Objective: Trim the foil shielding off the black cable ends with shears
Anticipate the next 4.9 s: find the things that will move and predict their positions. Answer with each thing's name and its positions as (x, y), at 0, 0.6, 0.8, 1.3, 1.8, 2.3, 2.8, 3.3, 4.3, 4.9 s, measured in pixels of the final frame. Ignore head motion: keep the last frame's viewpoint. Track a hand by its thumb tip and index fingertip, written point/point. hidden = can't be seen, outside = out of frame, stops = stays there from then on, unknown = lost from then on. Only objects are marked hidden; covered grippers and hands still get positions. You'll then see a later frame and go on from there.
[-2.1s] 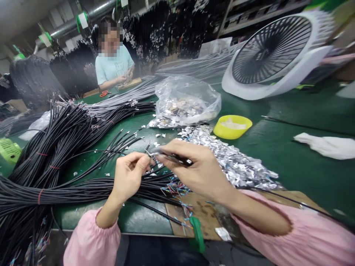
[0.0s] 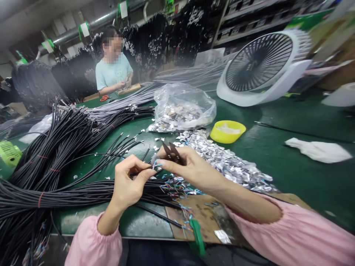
small dark shears: (174, 155) (171, 157) (174, 168) (176, 168) (179, 170) (177, 161) (170, 153) (181, 150) (172, 163) (173, 160)
black cable with foil tip: (149, 168) (145, 165) (142, 166) (145, 166) (143, 163) (151, 164) (150, 165) (147, 163) (152, 163) (143, 168)
left hand: (155, 168)/(150, 173) (141, 166)/(149, 163) (136, 166)/(146, 164) (137, 166)/(145, 162) (142, 164)/(147, 170) (151, 167)/(154, 169) (148, 163)/(153, 168) (148, 160)/(154, 169) (153, 165)/(155, 166) (138, 168)/(147, 171)
right hand: (153, 159)/(158, 165) (158, 157)/(151, 150) (156, 163)/(145, 166) (155, 163)/(145, 169) (158, 162)/(147, 162) (151, 160)/(163, 165) (152, 161)/(158, 161) (162, 147)/(162, 151) (162, 157)/(162, 165) (155, 159)/(151, 152)

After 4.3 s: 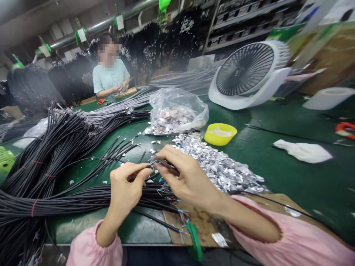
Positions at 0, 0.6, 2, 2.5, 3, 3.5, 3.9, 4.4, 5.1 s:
small dark shears: (168, 166) (169, 164) (173, 167) (171, 168) (172, 175) (174, 173) (173, 174) (166, 161) (200, 133)
black cable with foil tip: (149, 166) (140, 172) (149, 169) (136, 170) (139, 172) (140, 169) (138, 167) (148, 173) (146, 173)
left hand: (149, 169)/(152, 169) (135, 171)/(144, 175) (150, 173)/(151, 181) (135, 171)/(138, 174) (136, 173)/(141, 180) (136, 171)/(141, 173) (138, 167)/(147, 186) (149, 174)/(152, 174) (146, 167)/(148, 186)
right hand: (158, 161)/(158, 168) (151, 162)/(148, 155) (157, 165)/(157, 173) (155, 164)/(144, 159) (150, 169)/(141, 178) (153, 167)/(141, 172) (152, 167)/(144, 173) (148, 169)/(158, 173) (174, 142)/(175, 146)

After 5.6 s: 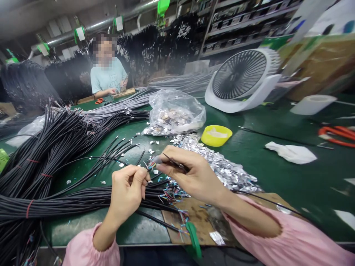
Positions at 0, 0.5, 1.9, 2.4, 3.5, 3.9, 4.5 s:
small dark shears: (176, 165) (171, 170) (174, 166) (170, 170) (177, 167) (174, 179) (179, 160)
left hand: (147, 168)/(148, 185) (144, 166)/(148, 182) (149, 167)/(146, 186) (156, 171)/(149, 178) (152, 166)/(150, 185) (150, 164)/(150, 176) (151, 173)/(149, 176)
right hand: (157, 163)/(162, 172) (155, 166)/(153, 171) (156, 166)/(155, 170) (157, 168)/(154, 173) (158, 165)/(152, 160) (163, 168)/(157, 167) (155, 167)/(159, 163)

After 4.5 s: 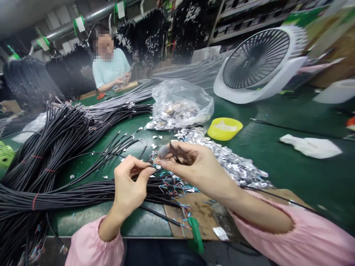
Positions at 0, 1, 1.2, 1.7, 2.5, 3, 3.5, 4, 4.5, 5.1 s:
small dark shears: (181, 155) (179, 159) (175, 173) (183, 147) (179, 147) (191, 140) (191, 148) (182, 157) (184, 158) (186, 155)
black cable with foil tip: hidden hidden hidden hidden (116, 133) (154, 156) (155, 157) (147, 152) (149, 156) (151, 159)
left hand: (152, 168)/(150, 171) (153, 166)/(147, 174) (151, 163)/(148, 171) (121, 155)/(120, 155) (115, 136)/(117, 134) (149, 157)/(153, 160) (156, 160)/(156, 160) (146, 155)/(152, 162) (154, 159)/(149, 156) (153, 160)/(150, 163)
right hand: (156, 163)/(160, 158) (156, 161)/(155, 155) (159, 167)/(152, 160) (165, 145)/(158, 139) (163, 143)/(158, 145) (166, 155)/(166, 156) (163, 149)/(162, 157) (162, 151)/(153, 150) (163, 152)/(153, 153) (163, 153)/(167, 161)

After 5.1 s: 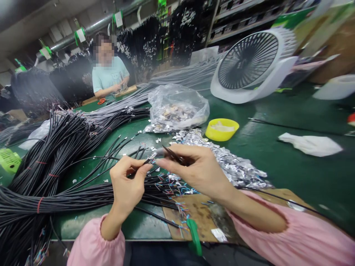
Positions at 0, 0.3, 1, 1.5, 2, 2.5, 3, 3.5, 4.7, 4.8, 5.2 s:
small dark shears: (177, 157) (181, 157) (181, 156) (185, 162) (176, 149) (171, 163) (174, 160) (174, 162) (176, 168) stops
black cable with foil tip: (146, 163) (148, 164) (151, 165) (156, 175) (138, 158) (148, 165) (147, 166) (142, 164) (143, 167) (143, 167) (144, 164)
left hand: (149, 163)/(147, 166) (151, 163)/(150, 170) (151, 164)/(156, 172) (158, 167)/(147, 191) (139, 155)/(144, 167) (149, 166)/(152, 171) (148, 168)/(146, 174) (142, 167)/(141, 173) (142, 167)/(144, 174) (143, 167)/(145, 173) (142, 166)/(142, 167)
right hand: (156, 156)/(161, 164) (159, 159)/(167, 169) (152, 164)/(163, 166) (159, 170)/(162, 177) (178, 146)/(162, 145) (160, 159)/(154, 162) (155, 157)/(167, 171) (157, 155)/(148, 152) (152, 161)/(147, 172) (151, 161)/(147, 171) (157, 159)/(150, 164)

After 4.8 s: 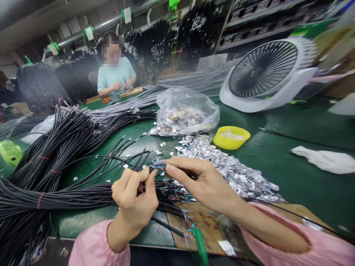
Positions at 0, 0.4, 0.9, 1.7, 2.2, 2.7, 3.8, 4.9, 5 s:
small dark shears: (187, 173) (188, 171) (194, 167) (200, 146) (184, 165) hidden (185, 171) (181, 173) (180, 173)
left hand: (151, 169)/(153, 176) (149, 168)/(149, 169) (150, 168)/(155, 177) (149, 168)/(153, 181) (151, 171)/(160, 171) (153, 171)/(163, 163) (148, 170)/(151, 165) (151, 168)/(157, 175) (151, 169)/(157, 175)
right hand: (162, 164)/(155, 174) (166, 162)/(158, 167) (166, 160)/(165, 163) (181, 143)/(183, 149) (160, 165)/(169, 172) unknown

